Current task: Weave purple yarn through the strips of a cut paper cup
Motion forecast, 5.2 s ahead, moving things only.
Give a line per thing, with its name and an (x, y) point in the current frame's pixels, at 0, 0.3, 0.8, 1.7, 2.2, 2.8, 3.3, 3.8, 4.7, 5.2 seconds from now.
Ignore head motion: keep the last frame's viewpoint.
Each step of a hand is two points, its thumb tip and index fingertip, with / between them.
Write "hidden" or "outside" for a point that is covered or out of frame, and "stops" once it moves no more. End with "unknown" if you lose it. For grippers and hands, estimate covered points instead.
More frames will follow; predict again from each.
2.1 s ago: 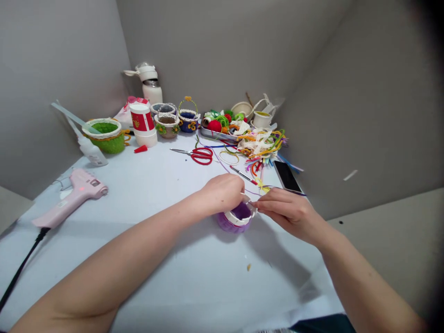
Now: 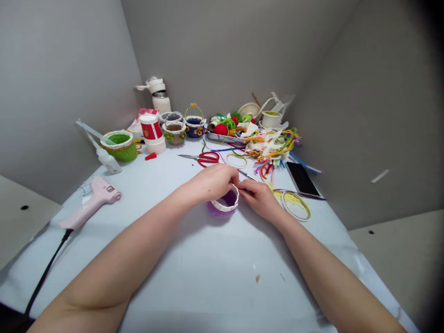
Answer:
paper cup woven with purple yarn: (223, 203) (224, 202) (224, 205) (225, 204) (225, 202) (227, 209) stops
purple yarn strand: (237, 184) (239, 184) (241, 189) (240, 189) (241, 189) (231, 171) (243, 192) (240, 189) (250, 200) (249, 200)
left hand: (231, 187)/(235, 187) (232, 185)/(233, 188) (230, 185)/(231, 187) (232, 185)/(232, 187) (232, 185)/(230, 187) (233, 195)/(239, 195) (236, 191)/(232, 195) (233, 190)/(231, 196) (236, 191)/(232, 195) (238, 191)/(232, 196)
right hand: (237, 191)/(232, 192) (243, 192)/(240, 194) (240, 185)/(242, 192) (247, 194)/(242, 195) (246, 199)/(242, 201) (240, 199)/(235, 201) (249, 200)/(245, 203) (241, 190)/(248, 196) (253, 196)/(251, 200) (252, 198)/(248, 200)

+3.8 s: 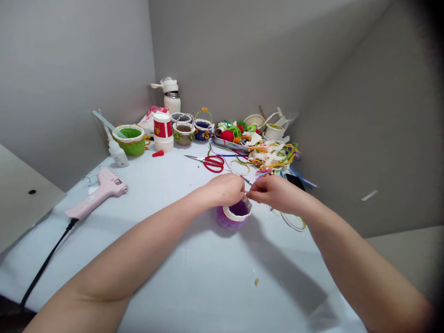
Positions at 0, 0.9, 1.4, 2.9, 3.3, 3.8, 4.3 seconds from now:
purple yarn strand: (248, 194) (257, 205) (257, 205) (259, 201) (253, 194) (255, 195) (260, 206)
left hand: (241, 195)/(238, 200) (244, 196)/(239, 199) (245, 195)/(239, 200) (251, 200)/(246, 202) (247, 198)/(243, 204) (248, 200)/(243, 203) (250, 200)/(244, 203)
right hand: (248, 196)/(254, 202) (260, 202)/(257, 206) (258, 204)/(254, 205) (263, 206)/(260, 209) (253, 198)/(256, 205) (261, 208)/(255, 213) (266, 207)/(262, 210)

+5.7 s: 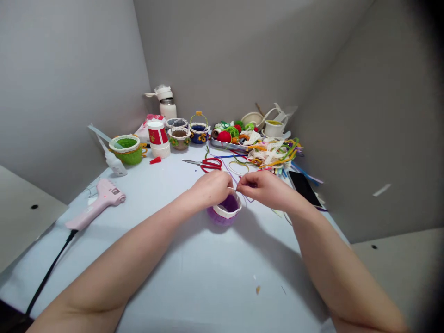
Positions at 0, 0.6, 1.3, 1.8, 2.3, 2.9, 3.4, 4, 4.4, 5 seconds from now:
paper cup woven with purple yarn: (225, 209) (224, 210) (224, 210) (225, 209) (232, 216) (233, 217) (232, 217) stops
purple yarn strand: (241, 191) (230, 180) (238, 192) (238, 189) (245, 183) stops
left hand: (230, 190)/(229, 193) (230, 189)/(227, 194) (234, 191)/(229, 193) (233, 193)/(230, 195) (232, 184)/(227, 187) (228, 228)/(235, 217) (222, 220)/(230, 222) (219, 226)/(230, 226) (219, 220)/(230, 220) (221, 222)/(227, 223)
right hand: (241, 190)/(241, 195) (238, 196)/(235, 202) (249, 198)/(247, 202) (246, 205)/(246, 208) (251, 196)/(244, 194) (251, 227)/(240, 214) (247, 225)/(237, 218) (251, 226)/(242, 221) (240, 223)/(232, 216) (243, 228)/(239, 233)

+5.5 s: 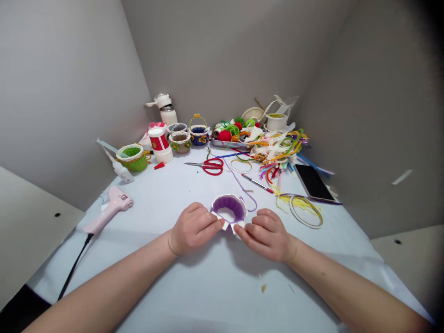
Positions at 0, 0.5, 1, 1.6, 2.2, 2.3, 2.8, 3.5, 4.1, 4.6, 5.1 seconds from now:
paper cup woven with purple yarn: (228, 212) (229, 212) (228, 214) (218, 214) (217, 224) (213, 214) (208, 217) (202, 203) (194, 201) (199, 201) (208, 244)
left hand: (221, 225)/(224, 224) (214, 226)/(224, 222) (230, 239)/(211, 199) (199, 188)/(217, 199) (200, 192)/(217, 206) (195, 189)/(211, 201) (194, 190)/(215, 204) (185, 188)/(201, 193) unknown
right hand: (240, 226)/(240, 234) (241, 234)/(237, 226) (219, 207)/(209, 204) (219, 197)/(220, 198) (225, 192)/(224, 201) (225, 199)/(225, 196) (221, 202)/(223, 208) (217, 206)/(219, 207) (212, 207)/(210, 216) (210, 209)/(209, 214) (209, 243)/(187, 247)

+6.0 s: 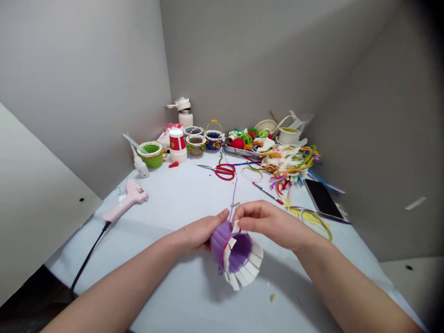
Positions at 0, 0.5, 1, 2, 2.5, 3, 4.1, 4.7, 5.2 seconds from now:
paper cup woven with purple yarn: (234, 253) (236, 242) (239, 249) (243, 278) (243, 230) (242, 222) (243, 213) (244, 210) (242, 206)
left hand: (229, 210)/(229, 234) (226, 206)/(229, 233) (231, 210)/(225, 240) (239, 237)/(237, 255) (226, 205)/(244, 221) (222, 203)/(240, 214) (223, 206)/(235, 205) (227, 214)/(235, 206) (231, 221)/(231, 196)
right hand: (238, 223)/(236, 226) (245, 216)/(246, 222) (250, 225)/(247, 220) (243, 262)/(235, 259) (256, 208)/(256, 213) (265, 198)/(254, 203) (264, 200)/(254, 206) (264, 204)/(258, 209) (263, 205)/(260, 210)

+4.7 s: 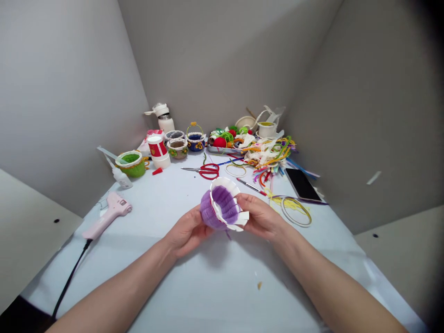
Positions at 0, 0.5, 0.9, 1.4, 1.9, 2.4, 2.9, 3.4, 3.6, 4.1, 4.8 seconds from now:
paper cup woven with purple yarn: (223, 206) (221, 203) (217, 198) (225, 213) (221, 206) (217, 202) (222, 209) (221, 215) (226, 213) (224, 217) (224, 216)
left hand: (207, 213)/(216, 204) (209, 219)/(211, 195) (209, 218)/(204, 192) (208, 219)/(214, 199) (206, 217)/(213, 198) (204, 213)/(204, 191) (195, 197)/(207, 190) (224, 204)/(226, 185) (235, 215)/(234, 194) (233, 227)/(230, 197) (233, 227)/(224, 198)
right hand: (238, 198)/(235, 203) (238, 199)/(238, 204) (245, 189)/(236, 200) (238, 207)/(239, 207) (239, 201)/(238, 205) (238, 204)/(232, 209) (234, 206)/(238, 213) (235, 201)/(239, 213) (237, 210)/(227, 198) (231, 229)/(226, 200) (233, 226)/(228, 197)

